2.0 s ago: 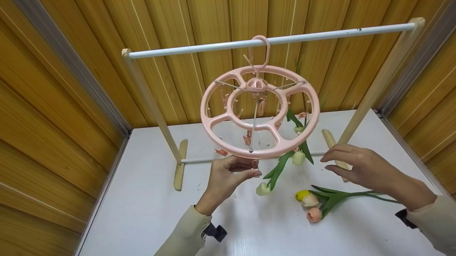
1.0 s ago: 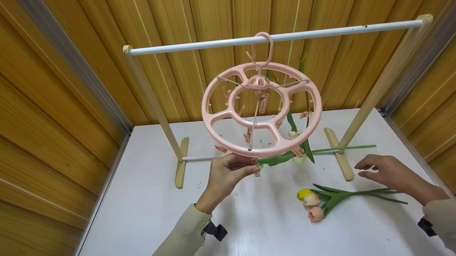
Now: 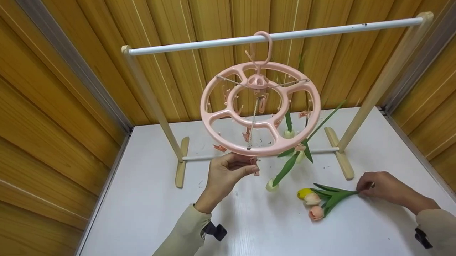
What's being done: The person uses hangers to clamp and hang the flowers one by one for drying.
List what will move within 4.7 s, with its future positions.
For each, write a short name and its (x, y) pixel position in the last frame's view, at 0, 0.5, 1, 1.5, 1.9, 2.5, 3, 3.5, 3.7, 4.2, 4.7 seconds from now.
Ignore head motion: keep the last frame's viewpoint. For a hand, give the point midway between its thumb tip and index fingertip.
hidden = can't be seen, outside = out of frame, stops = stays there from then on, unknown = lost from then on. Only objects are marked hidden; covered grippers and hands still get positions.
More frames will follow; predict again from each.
pale pink tulip: (345, 193) (344, 191) (343, 184) (332, 181) (317, 181) (293, 172) (279, 169) (272, 168) stops
left hand: (260, 167) (258, 166) (259, 166) (259, 165) (258, 163) (258, 162) (261, 161) (263, 158) stops
right hand: (363, 196) (362, 192) (363, 185) (352, 181) (340, 179) (316, 172) (297, 170) (288, 170) (286, 170) (283, 171) (281, 172)

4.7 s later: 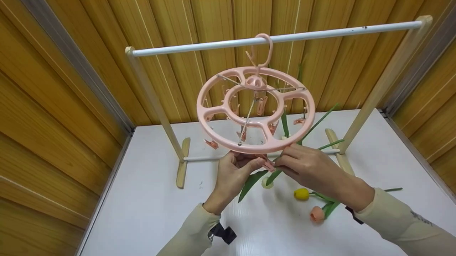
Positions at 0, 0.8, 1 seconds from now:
left hand: (266, 159) (260, 160) (253, 160)

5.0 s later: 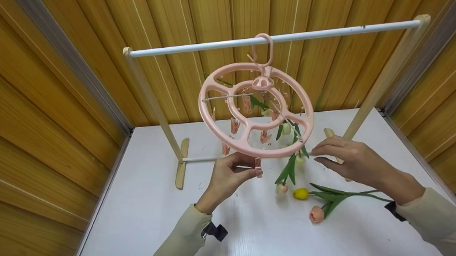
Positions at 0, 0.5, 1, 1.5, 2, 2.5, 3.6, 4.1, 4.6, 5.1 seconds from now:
yellow tulip: (341, 193) (341, 193) (341, 193) (341, 193) (341, 193) (340, 192) (327, 182) (297, 180) (281, 174) (273, 174)
right hand: (319, 162) (339, 166) (353, 173) (360, 187) (365, 197) (367, 198) (351, 181) (321, 176) (304, 170) (293, 171)

